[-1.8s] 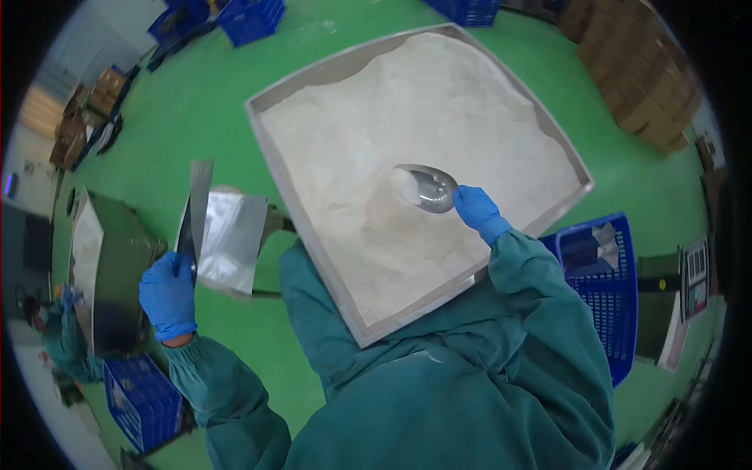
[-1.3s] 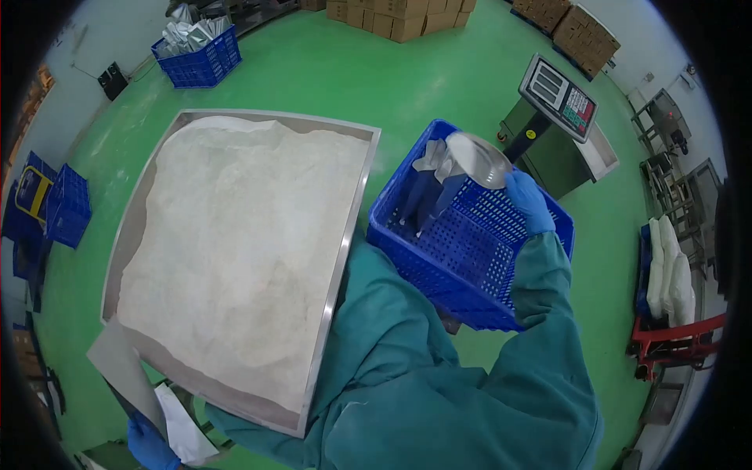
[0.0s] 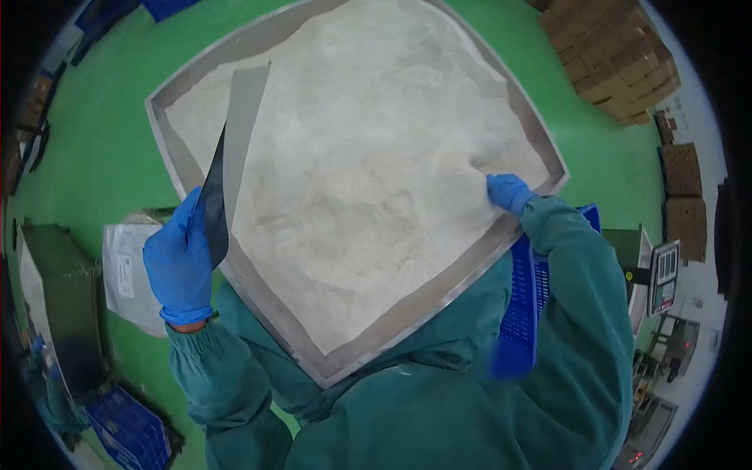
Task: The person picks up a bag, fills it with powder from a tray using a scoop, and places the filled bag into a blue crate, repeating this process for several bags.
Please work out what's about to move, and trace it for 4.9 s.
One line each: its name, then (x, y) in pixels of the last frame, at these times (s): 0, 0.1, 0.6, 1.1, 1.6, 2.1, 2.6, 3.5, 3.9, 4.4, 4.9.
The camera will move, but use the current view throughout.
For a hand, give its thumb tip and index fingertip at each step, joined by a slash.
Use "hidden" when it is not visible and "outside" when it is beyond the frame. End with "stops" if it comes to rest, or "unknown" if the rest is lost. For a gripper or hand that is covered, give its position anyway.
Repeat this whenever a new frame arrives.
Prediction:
metal scoop: (479, 172) (459, 184) (395, 228) (398, 169) (414, 157) (436, 196) (452, 140) (364, 156) (392, 218) stops
silver foil bag: (233, 159) (235, 153) (268, 146) (244, 232) (297, 196) (298, 185) (308, 208) (304, 234) (303, 211) (412, 335) (510, 433)
left hand: (195, 213)/(195, 195) (199, 200)/(197, 181) (228, 189)/(228, 166) (318, 200)/(310, 201) (265, 182)/(266, 188) (269, 164)/(265, 172) (281, 182)/(280, 187) (282, 187)/(279, 192) (266, 181)/(257, 187) (304, 337)/(275, 346) (495, 400)/(436, 396)
right hand: (490, 188)/(491, 185) (462, 202)/(461, 198) (402, 245)/(396, 232) (417, 205)/(413, 177) (421, 159)/(427, 156) (458, 202)/(457, 197) (479, 162)/(482, 158) (362, 179)/(370, 162) (356, 193)/(393, 174) (505, 260)/(520, 272) (600, 374)/(614, 332)

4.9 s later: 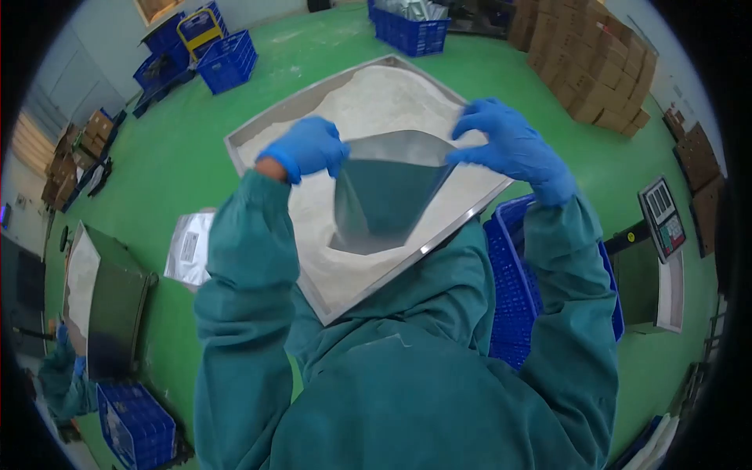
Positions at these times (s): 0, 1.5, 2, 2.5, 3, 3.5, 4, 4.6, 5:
metal scoop: (387, 212) (387, 212) (387, 212) (387, 212) (376, 218) (360, 161) (369, 229) (358, 158) (381, 221)
silver foil bag: (385, 192) (550, 243) (564, 247) (564, 247) (564, 247) hidden hidden hidden hidden
silver foil bag: (190, 248) (190, 248) (190, 248) (190, 248) (200, 241) (190, 224) (248, 154) (320, 177) (301, 170)
left hand: (350, 147)/(334, 161) (323, 157)/(312, 165) (399, 139)/(388, 123) (246, 225)/(239, 226) (218, 259)/(216, 259) (186, 242)/(184, 238) (240, 180)/(238, 163) (303, 162)/(305, 168) (286, 166)/(285, 171)
right hand: (451, 157)/(462, 144) (569, 233)/(568, 242) (550, 200)/(541, 194) (460, 167)/(428, 166) (374, 191)/(380, 190) (367, 150)/(358, 142) (368, 204)/(370, 205) (347, 139)/(354, 135) (372, 209)/(373, 206)

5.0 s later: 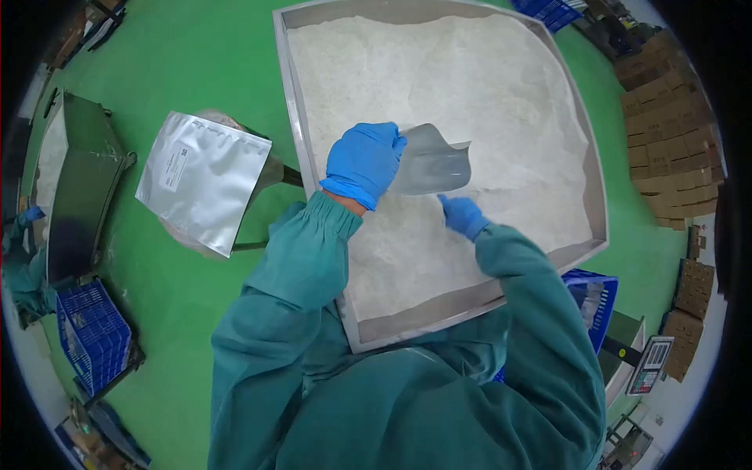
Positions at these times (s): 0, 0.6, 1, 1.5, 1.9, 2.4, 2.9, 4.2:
metal scoop: (437, 200) (473, 160) (488, 196) (508, 207) (503, 145) (444, 202) stops
silver foil bag: (425, 162) (434, 199) (432, 168) (426, 149) (423, 167) (449, 174) (520, 369) (573, 351)
left hand: (398, 135)/(388, 137) (425, 154)/(417, 156) (409, 141)/(401, 148) (401, 128)/(392, 132) (403, 135)/(393, 141) (398, 152)/(358, 170) (480, 402)/(457, 398) (520, 189)/(505, 200)
right hand: (450, 205)/(450, 200) (521, 187)/(522, 178) (509, 206)/(512, 208) (544, 213)/(544, 218) (537, 164)/(546, 162) (546, 166)/(543, 186) (575, 350)/(570, 351) (584, 350)/(580, 355)

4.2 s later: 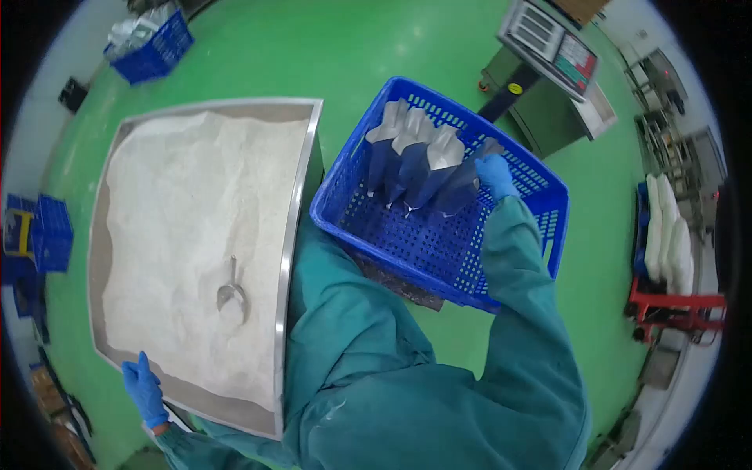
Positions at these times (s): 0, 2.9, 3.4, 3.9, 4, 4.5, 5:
metal scoop: (231, 296) (231, 296) (231, 296) (236, 296) (220, 270) (228, 237) (233, 325)
silver foil bag: hidden hidden hidden (157, 328) (163, 324) (179, 330) (152, 285)

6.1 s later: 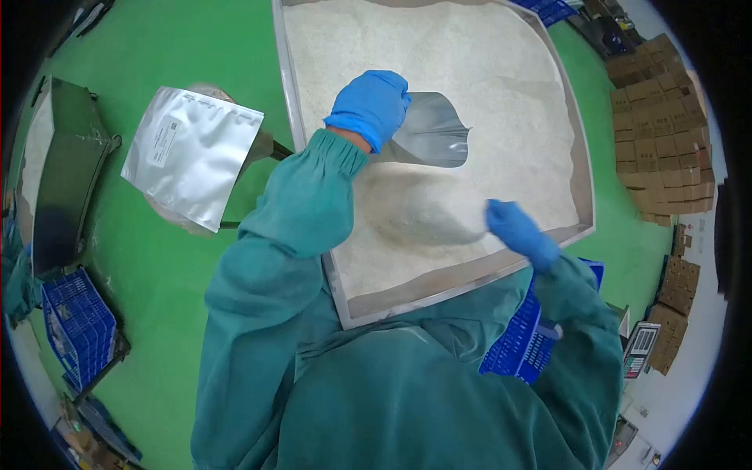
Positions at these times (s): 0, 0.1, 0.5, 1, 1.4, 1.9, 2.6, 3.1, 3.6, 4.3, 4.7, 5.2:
metal scoop: (452, 219) (483, 204) (513, 141) (417, 204) (480, 137) (427, 184) stops
silver foil bag: (425, 132) (425, 130) (441, 144) (434, 128) (423, 150) (438, 147) (542, 351) (645, 439) (580, 400) (546, 342) stops
left hand: (407, 94)/(397, 95) (408, 94)/(397, 96) (426, 111)/(415, 113) (413, 103)/(402, 107) (421, 113)/(408, 119) (409, 129)/(385, 126) (539, 330)/(504, 329) unknown
right hand: (486, 213)/(487, 213) (519, 205)/(517, 205) (565, 159)/(567, 159) (447, 205)/(448, 205) (536, 149)/(539, 149) (462, 141)/(471, 157) (596, 332)/(594, 323) (653, 419)/(655, 406) (592, 393)/(587, 397) (562, 339)/(556, 344) (584, 306)/(580, 288) (573, 248)/(562, 249)

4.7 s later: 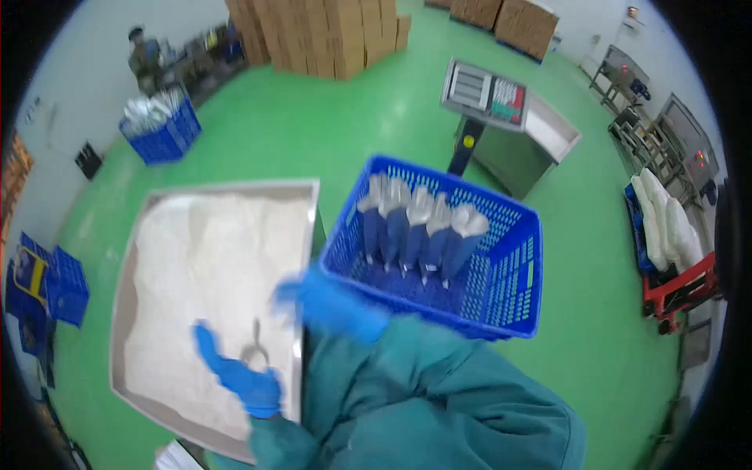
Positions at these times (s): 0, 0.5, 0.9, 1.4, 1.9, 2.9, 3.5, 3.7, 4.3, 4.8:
metal scoop: (255, 354) (252, 353) (285, 338) (195, 199) (292, 341) (255, 305) (289, 326) (297, 343) (208, 288) (294, 351)
silver foil bag: (176, 458) (176, 458) outside (172, 469) outside (188, 374) (191, 372) (189, 370) (188, 376) (188, 377)
left hand: (242, 357)/(204, 332) outside outside outside outside (196, 387)/(192, 386) (161, 396)/(166, 396) (160, 395)/(163, 395) (157, 400)/(162, 402) (157, 401)/(160, 401)
right hand: (296, 303)/(282, 301) (204, 352)/(209, 357) (241, 351)/(239, 343) (176, 226)/(164, 222) (245, 348)/(236, 342) (212, 351)/(210, 338) (250, 352)/(254, 346) (244, 362)/(248, 355) (145, 354)/(148, 345) (247, 367)/(252, 361)

